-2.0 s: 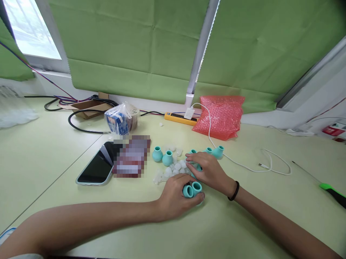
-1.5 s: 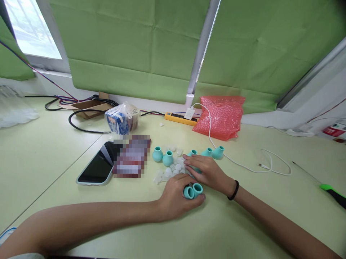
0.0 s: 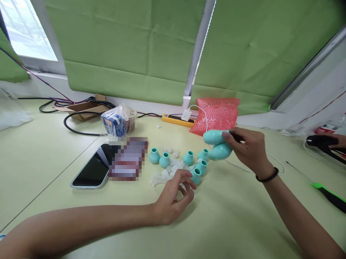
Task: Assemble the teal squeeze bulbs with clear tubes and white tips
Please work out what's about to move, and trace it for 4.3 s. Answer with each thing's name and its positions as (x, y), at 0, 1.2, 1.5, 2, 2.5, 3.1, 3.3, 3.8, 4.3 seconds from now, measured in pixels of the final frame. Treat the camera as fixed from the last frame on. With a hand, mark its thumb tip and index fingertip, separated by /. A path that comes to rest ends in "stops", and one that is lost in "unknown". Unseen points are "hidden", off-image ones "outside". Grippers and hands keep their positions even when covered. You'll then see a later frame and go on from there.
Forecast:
teal squeeze bulb: (214, 137) (198, 146) stops
teal squeeze bulb: (220, 152) (208, 150) (206, 143) stops
teal squeeze bulb: (201, 168) (201, 168) (201, 168) (201, 168) (201, 168) (201, 168) (201, 168) (201, 168) (214, 173)
teal squeeze bulb: (195, 177) (195, 177) (195, 177) (195, 177) (193, 170) (193, 168) (193, 167) (194, 167) (200, 164)
left hand: (192, 193)/(193, 180) (190, 197)/(196, 190) (191, 198)/(197, 190) (190, 199)/(197, 192) (178, 208)/(181, 208) (163, 188)/(170, 187) (162, 184)/(169, 183) stops
right hand: (222, 135)/(225, 142) (202, 144)/(199, 140) (202, 146)/(197, 139) (200, 148)/(197, 137) (188, 187)/(181, 183) (184, 189)/(180, 189) (182, 189)/(176, 183) (180, 193)/(174, 181) (181, 188)/(177, 178)

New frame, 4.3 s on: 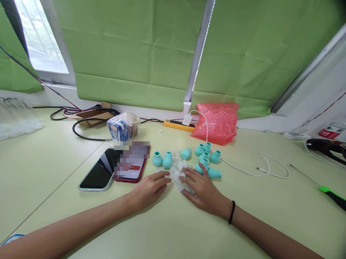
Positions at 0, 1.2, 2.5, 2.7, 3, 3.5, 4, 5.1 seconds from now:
teal squeeze bulb: (214, 173) (216, 178) (216, 176) (221, 174) (218, 168) stops
teal squeeze bulb: (202, 167) (204, 167) (204, 168) (207, 165) (204, 167) (209, 175) stops
clear plastic tube: hidden hidden (185, 186) (185, 186) (185, 186) (186, 187) (185, 183) (181, 194)
small white valve insert: hidden hidden hidden hidden hidden (172, 180) (172, 179) (176, 193)
left hand: (165, 184)/(172, 182) (166, 183)/(172, 183) (167, 183)/(171, 183) (168, 184)/(173, 180) (170, 189)/(175, 179) (170, 188)/(172, 186) (169, 187)/(171, 182) (176, 195)/(178, 192)
right hand: (183, 191)/(179, 180) (184, 194)/(177, 182) (183, 191)/(178, 172) (183, 188)/(183, 167) (184, 189)/(176, 174) (185, 189)/(181, 184) (187, 187)/(182, 177) (180, 199)/(177, 195)

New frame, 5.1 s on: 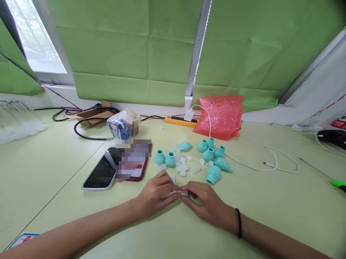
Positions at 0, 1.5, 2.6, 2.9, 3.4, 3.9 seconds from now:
left hand: (179, 194)/(181, 190) (176, 194)/(179, 194) (176, 196)/(178, 192) (177, 195)/(178, 193) (177, 196)/(177, 192) (162, 164)/(162, 148)

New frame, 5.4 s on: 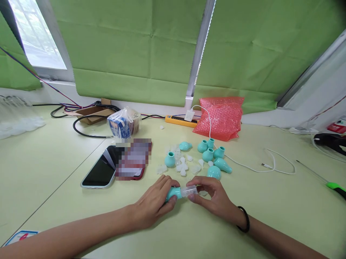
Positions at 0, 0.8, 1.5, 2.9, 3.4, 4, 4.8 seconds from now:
teal squeeze bulb: (172, 194) (169, 199) (172, 202) (165, 195) (164, 197) (166, 199) (165, 202)
clear plastic tube: (188, 191) (185, 198) (185, 200) (178, 189) (177, 193) (177, 193) (177, 199)
white cone tip: hidden hidden hidden (190, 178) (188, 190) (186, 190) (186, 196)
left hand: (175, 198)/(180, 191) (180, 204)/(179, 196) (183, 207)/(180, 195) (174, 196)/(178, 186) (180, 202)/(179, 187) (178, 200)/(179, 186) (180, 208)/(182, 198)
right hand: (189, 196)/(187, 189) (184, 203)/(184, 204) (179, 205)/(186, 212) (193, 181)/(189, 178) (190, 194)/(184, 190) (188, 192)/(184, 190) (189, 200)/(185, 201)

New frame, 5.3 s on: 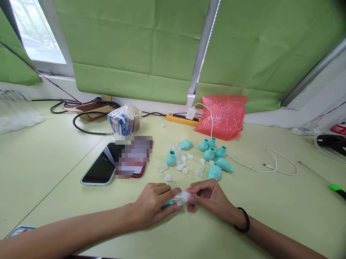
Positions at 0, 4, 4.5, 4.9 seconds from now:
teal squeeze bulb: (167, 203) (164, 139) stops
clear plastic tube: (178, 199) (164, 131) stops
white cone tip: (186, 196) (165, 127) stops
right hand: (188, 201)/(189, 204) (185, 212)/(180, 211) (191, 204)/(184, 197) (188, 189)/(182, 173)

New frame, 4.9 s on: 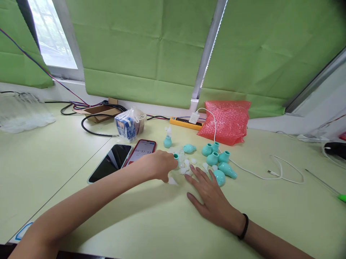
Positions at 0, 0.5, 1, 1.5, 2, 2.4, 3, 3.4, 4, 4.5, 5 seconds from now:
white cone tip: (172, 181) (172, 181) (183, 199) (186, 190) (190, 182) stops
clear plastic tube: (170, 174) (174, 178) (180, 178) (185, 179) (187, 195) (185, 196) (184, 195) (184, 196) (183, 196) (182, 195) (186, 197)
small white valve insert: hidden hidden hidden (190, 184) (193, 189) (189, 191) (187, 194) (186, 194) hidden hidden hidden
left hand: (168, 177)/(169, 172) (168, 180)/(175, 176) (175, 175)/(180, 177) (181, 182)/(188, 180) (189, 200)/(187, 194) (189, 203)/(189, 197) (189, 202)/(188, 197) (189, 203)/(188, 198) (187, 201)/(188, 199) (188, 200)/(187, 201) (189, 202)/(189, 198)
right hand: (191, 193)/(185, 177) (197, 185)/(190, 187) (193, 209)/(182, 209) (197, 190)/(187, 187) (194, 192)/(190, 188) (191, 195)/(188, 192) (192, 201)/(186, 200) (193, 202)/(186, 200) (191, 208)/(184, 204) (192, 213)/(184, 203) (198, 203)/(189, 197)

